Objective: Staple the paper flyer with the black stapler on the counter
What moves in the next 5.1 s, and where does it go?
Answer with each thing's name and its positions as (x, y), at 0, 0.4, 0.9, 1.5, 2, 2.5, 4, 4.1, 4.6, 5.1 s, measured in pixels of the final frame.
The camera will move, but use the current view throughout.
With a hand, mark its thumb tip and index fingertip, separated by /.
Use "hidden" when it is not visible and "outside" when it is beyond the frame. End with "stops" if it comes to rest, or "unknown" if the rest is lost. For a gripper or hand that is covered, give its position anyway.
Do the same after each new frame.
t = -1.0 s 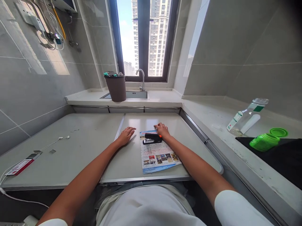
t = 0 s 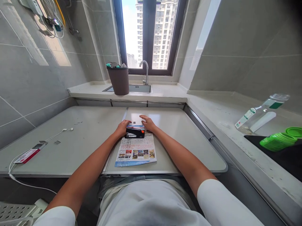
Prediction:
black stapler: (135, 133) (133, 133) (145, 132) (154, 126) (152, 129) (154, 130) (153, 127) (154, 125) (148, 125) (153, 123)
printed paper flyer: (135, 148) (136, 147) (150, 145) (153, 145) (153, 147) stops
left hand: (132, 126)/(132, 124) (130, 124)/(132, 124) (135, 128)/(136, 127) (141, 135)/(143, 131) (143, 133)/(145, 130) (144, 132)/(146, 131) (144, 128)/(142, 127) (143, 126)/(142, 124) (140, 123)/(142, 124) (138, 122)/(138, 124)
right hand: (141, 121)/(137, 116) (134, 137)/(132, 132) (147, 136)/(146, 132) (154, 129)/(153, 125) (155, 129)/(152, 125) (160, 130)/(157, 126) (154, 130)/(153, 126) (155, 128)/(154, 123) (154, 127)/(147, 128) (157, 125)/(154, 121)

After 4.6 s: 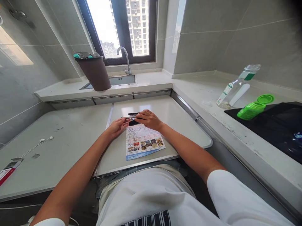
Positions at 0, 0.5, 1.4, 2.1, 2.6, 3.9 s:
left hand: (126, 118)/(129, 118) (124, 117)/(124, 119) (133, 128)/(132, 126) (131, 126)/(128, 126) (122, 122)/(126, 118) (125, 121)/(128, 121)
right hand: (140, 119)/(134, 121) (144, 117)/(140, 113) (134, 127)/(133, 123) (133, 128)/(130, 127) (162, 110)/(161, 111) (142, 115)/(142, 115)

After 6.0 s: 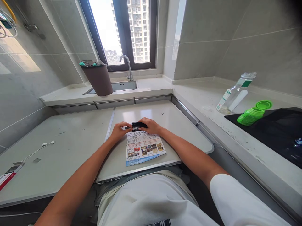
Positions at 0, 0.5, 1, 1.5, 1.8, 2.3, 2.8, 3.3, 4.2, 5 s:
black stapler: (139, 126) (144, 124) (138, 130) (145, 118) (159, 114) (158, 118) (158, 121) (156, 122) (148, 122) (158, 121)
left hand: (133, 128)/(132, 127) (132, 128)/(132, 128) (135, 134)/(132, 128) (133, 130)/(133, 124) (131, 131)/(132, 126) (130, 131)/(131, 126) (129, 131)/(130, 125) (128, 130)/(129, 126) (132, 133)/(134, 130) (132, 133)/(134, 130)
right hand: (140, 129)/(138, 124) (143, 127)/(142, 122) (136, 134)/(136, 128) (143, 120)/(144, 117) (158, 116)/(158, 112) (159, 120)/(157, 117) (156, 123)/(154, 121) (156, 125)/(153, 122) (143, 122)/(144, 121) (143, 125)/(145, 126)

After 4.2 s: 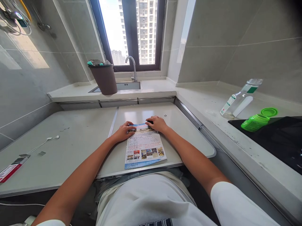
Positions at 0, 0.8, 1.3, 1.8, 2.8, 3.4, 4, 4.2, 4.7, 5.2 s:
black stapler: (151, 122) (160, 122) (158, 119) (161, 118) (149, 128) (166, 124) (171, 123) (171, 123) (171, 123) (168, 125)
printed paper flyer: (144, 146) (144, 146) (144, 145) (143, 143) (149, 144) (168, 137) (172, 136) (172, 136) (172, 136) (169, 139)
left hand: (134, 132)/(136, 130) (134, 132)/(136, 130) (134, 132)/(136, 129) (134, 132)/(135, 128) (132, 129)/(135, 127) (132, 130)/(134, 128) (124, 126)/(125, 122) stops
right hand: (146, 122)/(146, 121) (146, 126)/(147, 126) (156, 116)/(157, 117) (161, 122)/(161, 117) (148, 130)/(146, 128) (164, 128)/(162, 125) (171, 113)/(174, 118) (174, 117)/(175, 119) (173, 119)/(174, 121) (165, 120)/(162, 117)

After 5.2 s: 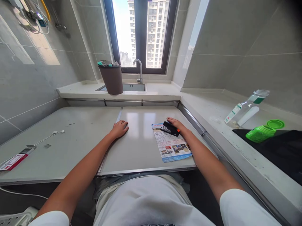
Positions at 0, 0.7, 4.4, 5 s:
black stapler: (170, 129) (132, 131) (133, 134) (133, 133)
printed paper flyer: (171, 143) (132, 146) stops
left hand: (128, 127)/(128, 124) (124, 126)/(128, 122) (118, 124)/(118, 125) (120, 124)/(118, 126)
right hand: (168, 124)/(165, 120) (134, 124)/(132, 121) unknown

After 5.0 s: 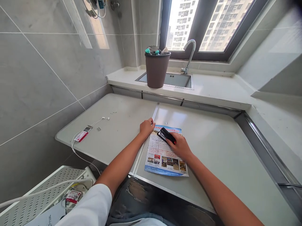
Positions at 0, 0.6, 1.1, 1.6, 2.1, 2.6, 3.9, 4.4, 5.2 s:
black stapler: (167, 136) (171, 136) (171, 136) (174, 134) (175, 133) (169, 142) (177, 143) stops
left hand: (154, 123)/(153, 124) (158, 125)/(159, 124) (155, 122)/(157, 123) (159, 118)/(161, 123) (160, 119)/(160, 125) (168, 120)/(164, 119) unknown
right hand: (167, 138)/(167, 134) (177, 138)/(180, 136) (178, 137)/(180, 133) (179, 137)/(175, 132) (178, 135)/(176, 131) (172, 142)/(171, 137) (173, 145)/(175, 139) stops

